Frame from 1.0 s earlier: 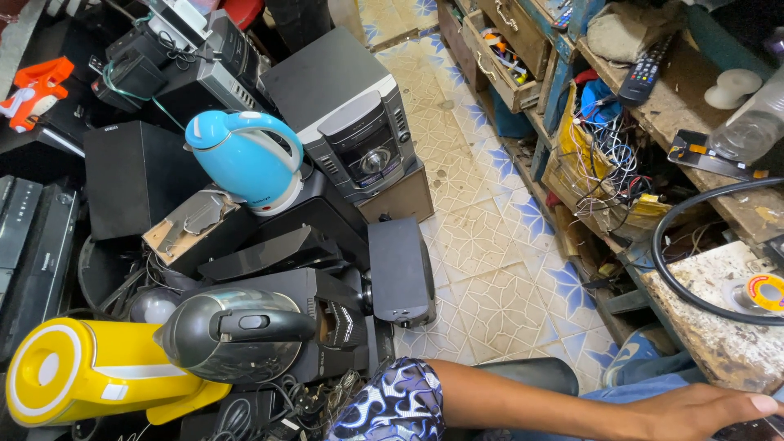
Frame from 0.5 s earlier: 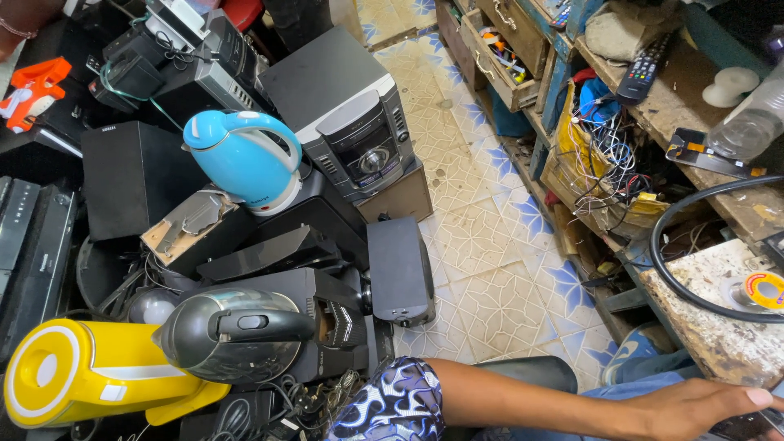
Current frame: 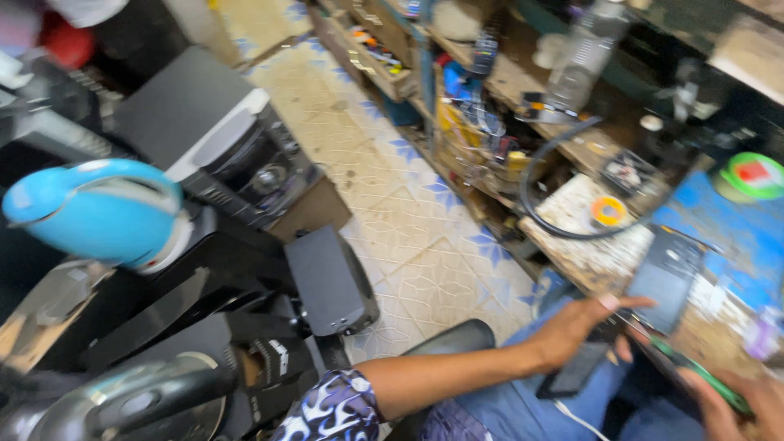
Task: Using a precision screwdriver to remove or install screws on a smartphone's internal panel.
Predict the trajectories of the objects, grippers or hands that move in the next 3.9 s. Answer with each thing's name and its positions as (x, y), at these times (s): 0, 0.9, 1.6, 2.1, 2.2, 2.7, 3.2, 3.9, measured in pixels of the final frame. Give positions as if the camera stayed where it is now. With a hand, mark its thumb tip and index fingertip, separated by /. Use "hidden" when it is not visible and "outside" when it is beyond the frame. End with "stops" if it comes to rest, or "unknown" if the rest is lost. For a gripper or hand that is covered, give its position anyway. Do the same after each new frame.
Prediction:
opened black smartphone with exposed battery: (643, 347) (597, 337) (618, 333) (617, 333) (617, 334) (608, 335) (607, 338) (603, 328)
green precision screwdriver: (708, 380) (764, 285) (771, 293) (765, 291) (769, 289) hidden hidden hidden
left hand: (612, 291)/(651, 298) (580, 252)/(645, 290) (601, 252)/(669, 291) (602, 252)/(669, 292) (604, 253)/(669, 292) (603, 253)/(660, 290) (602, 254)/(659, 292) (596, 246)/(651, 281)
right hand: (681, 366)/(707, 368) (751, 319)/(755, 292) (731, 323)/(743, 303) (731, 318)/(747, 302) (735, 305)/(744, 296) (689, 244)/(696, 236) (689, 253)/(708, 252) (733, 279)/(741, 274)

